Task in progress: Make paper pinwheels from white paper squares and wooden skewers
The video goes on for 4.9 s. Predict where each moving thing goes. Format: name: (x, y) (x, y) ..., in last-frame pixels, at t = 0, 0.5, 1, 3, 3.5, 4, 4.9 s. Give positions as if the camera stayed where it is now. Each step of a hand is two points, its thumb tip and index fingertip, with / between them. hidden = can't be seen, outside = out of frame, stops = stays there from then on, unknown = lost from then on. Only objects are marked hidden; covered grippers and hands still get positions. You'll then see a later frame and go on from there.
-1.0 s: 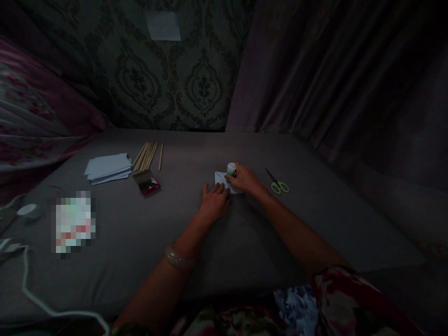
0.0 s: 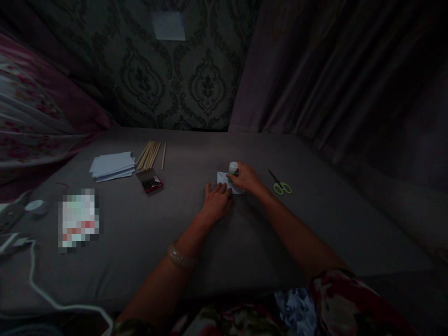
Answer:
green and white glue stick: (233, 171) (241, 170) (266, 181) hidden (177, 169) stops
white paper square with diagonal cuts: (230, 183) (230, 183) (230, 183) (227, 179) (235, 171) (228, 176) (224, 181)
left hand: (231, 198)/(233, 191) (231, 199)/(232, 191) (226, 190)/(227, 185) unknown
right hand: (227, 175)/(231, 170) (235, 170)/(240, 168) (273, 180)/(275, 181) (238, 184)/(238, 185) (246, 177)/(246, 176) (242, 180)/(241, 179) (236, 182)/(235, 184)

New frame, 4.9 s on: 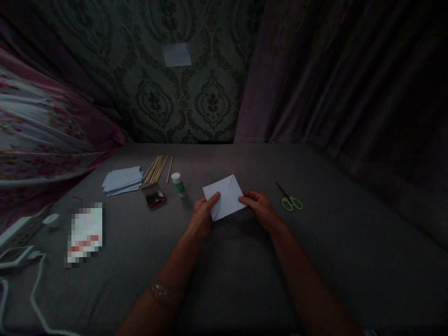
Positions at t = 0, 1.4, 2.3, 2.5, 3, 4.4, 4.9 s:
green and white glue stick: (178, 185) (176, 185) (219, 191) (223, 191) (248, 188) (230, 191) hidden
white paper square with diagonal cuts: (225, 197) (235, 197) stops
left hand: (221, 193)/(222, 195) (182, 186)/(170, 186) (225, 195)/(221, 191) (226, 193)/(224, 191) (233, 211)/(236, 207) (230, 211)/(236, 206) (229, 212)/(235, 208)
right hand: (238, 198)/(238, 199) (248, 199)/(248, 200) (228, 205)/(229, 188) (229, 201)/(228, 191) (249, 185)/(250, 186) (231, 172)/(229, 189) (231, 178)/(225, 185)

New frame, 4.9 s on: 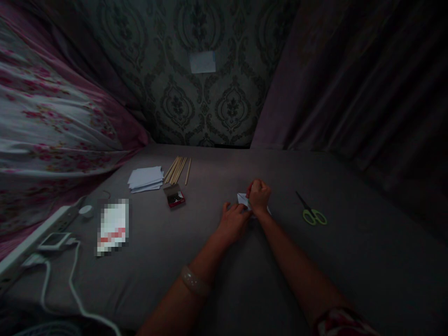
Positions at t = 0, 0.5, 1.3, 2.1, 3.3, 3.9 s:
green and white glue stick: hidden hidden (256, 193) (255, 195) (285, 187) (247, 202)
left hand: (247, 219)/(253, 215) (248, 218)/(254, 214) (249, 218)/(254, 213) (249, 218)/(255, 214) (249, 217)/(254, 214) (249, 202)/(245, 190)

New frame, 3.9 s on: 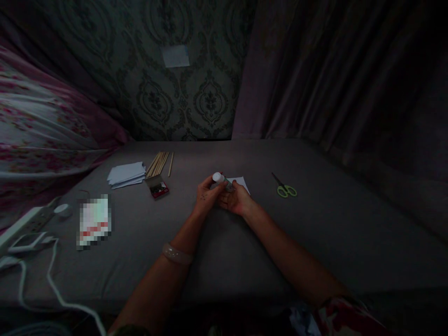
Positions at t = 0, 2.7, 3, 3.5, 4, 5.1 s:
green and white glue stick: (223, 182) hidden (175, 175) stops
white paper square with diagonal cuts: (238, 185) (231, 188) (231, 187) (233, 186) (232, 186) (231, 191)
right hand: (233, 182)/(222, 186) (238, 196)/(236, 199) (238, 196)/(235, 198) (241, 195)/(238, 196) (237, 198)/(235, 198) (236, 197)/(235, 200)

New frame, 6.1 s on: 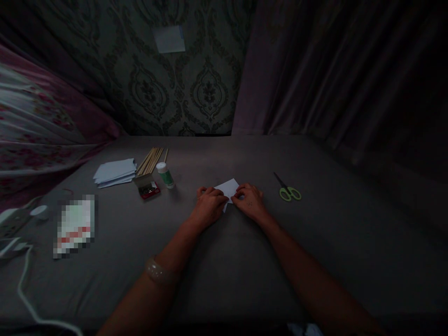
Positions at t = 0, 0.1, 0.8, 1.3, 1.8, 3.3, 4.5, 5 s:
left hand: (225, 203)/(229, 202) (225, 203)/(230, 202) (224, 203)/(231, 202) (224, 203)/(230, 203) (224, 203)/(230, 203) (213, 191)/(216, 190) (220, 202)/(220, 199) (215, 196)/(220, 193)
right hand: (233, 197)/(234, 200) (233, 197)/(234, 200) (233, 197)/(234, 200) (238, 194)/(235, 194) (237, 199)/(228, 198) (235, 195)/(229, 197) (246, 195)/(241, 193) (242, 203)/(234, 199)

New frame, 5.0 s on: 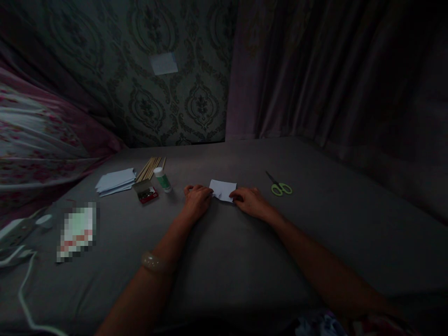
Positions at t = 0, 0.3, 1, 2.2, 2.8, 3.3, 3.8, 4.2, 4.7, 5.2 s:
left hand: (210, 196)/(215, 194) (210, 196)/(215, 194) (219, 203)/(222, 200) (219, 202)/(222, 204) (220, 203)/(224, 204) (219, 203)/(224, 204) (219, 202)/(224, 204) (219, 202)/(225, 204) (218, 202)/(224, 203) (207, 191)/(210, 190)
right hand: (236, 201)/(228, 198) (233, 202)/(231, 200) (226, 208)/(226, 209) (228, 198)/(229, 200) (228, 197)/(229, 200) (227, 197)/(229, 200) (230, 196)/(227, 196) (230, 200)/(223, 200) stops

